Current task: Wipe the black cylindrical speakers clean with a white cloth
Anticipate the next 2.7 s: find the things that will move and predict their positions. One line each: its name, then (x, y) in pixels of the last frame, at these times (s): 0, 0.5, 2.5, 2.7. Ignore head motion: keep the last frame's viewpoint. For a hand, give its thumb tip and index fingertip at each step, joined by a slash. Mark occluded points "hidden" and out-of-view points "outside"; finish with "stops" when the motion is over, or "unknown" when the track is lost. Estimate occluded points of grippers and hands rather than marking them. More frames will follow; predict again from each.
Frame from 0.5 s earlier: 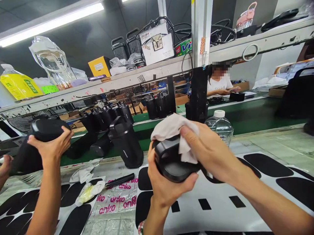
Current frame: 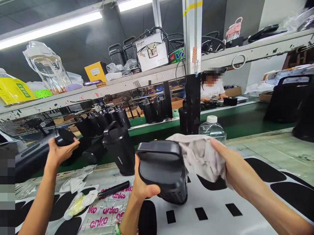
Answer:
black cylindrical speaker with handle: (169, 166) (169, 166) (166, 173) (170, 172)
white cloth: (201, 155) (201, 169) (195, 176) (203, 191)
right hand: (206, 138)/(195, 151) (202, 158)/(189, 167) (173, 208)/(170, 171) (167, 200)/(173, 177)

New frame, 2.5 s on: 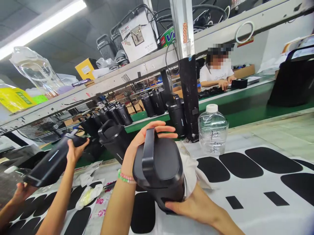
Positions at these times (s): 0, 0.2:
white cloth: (190, 171) (200, 185)
left hand: (93, 129)/(103, 131) (87, 137)/(94, 134)
right hand: (166, 204)/(165, 167) (162, 195)/(171, 172)

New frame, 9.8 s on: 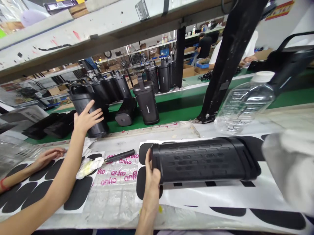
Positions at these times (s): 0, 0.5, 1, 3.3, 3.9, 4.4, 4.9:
black cylindrical speaker with handle: (202, 161) (205, 166) (203, 168) (198, 174) (193, 178) (200, 174) (209, 169)
white cloth: hidden (263, 143) (171, 176) (231, 150) (287, 174) outside (289, 176)
left hand: (120, 117)/(120, 110) (174, 198)/(148, 152) (168, 187)/(157, 162) (178, 184)/(152, 150) (179, 184)/(152, 151) unknown

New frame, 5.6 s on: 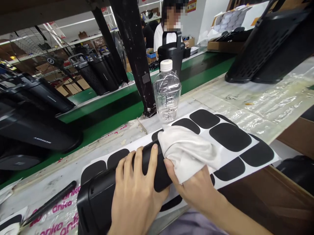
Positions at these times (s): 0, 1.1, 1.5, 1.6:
white cloth: (189, 151) (201, 150) stops
left hand: (160, 173)/(154, 147) (166, 180)/(160, 153) (167, 182)/(161, 155) (167, 182)/(160, 154)
right hand: (179, 178)/(164, 169) (181, 159)/(179, 138) stops

